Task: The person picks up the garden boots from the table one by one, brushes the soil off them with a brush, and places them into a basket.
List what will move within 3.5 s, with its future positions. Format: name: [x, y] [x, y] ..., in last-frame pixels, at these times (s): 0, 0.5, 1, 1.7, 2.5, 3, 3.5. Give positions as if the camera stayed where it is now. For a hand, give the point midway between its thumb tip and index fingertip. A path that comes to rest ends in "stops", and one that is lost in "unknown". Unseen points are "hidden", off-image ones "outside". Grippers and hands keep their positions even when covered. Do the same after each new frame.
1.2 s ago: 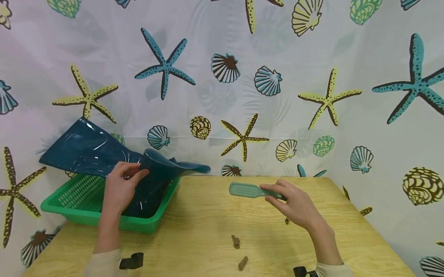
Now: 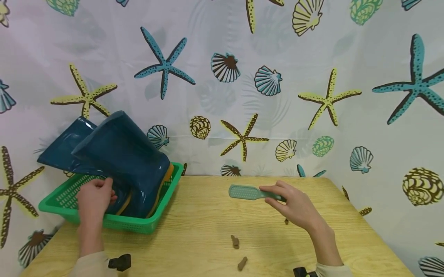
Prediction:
teal scrub brush: [254, 193] [254, 193] [254, 193] [261, 184] [266, 189] [270, 205] [273, 218]
left hand: [120, 178] [138, 164] [141, 176] [158, 173] [181, 175] [186, 178] [192, 182]
right hand: [262, 192] [261, 193] [261, 193] [269, 189] [270, 193] [275, 210] [276, 221]

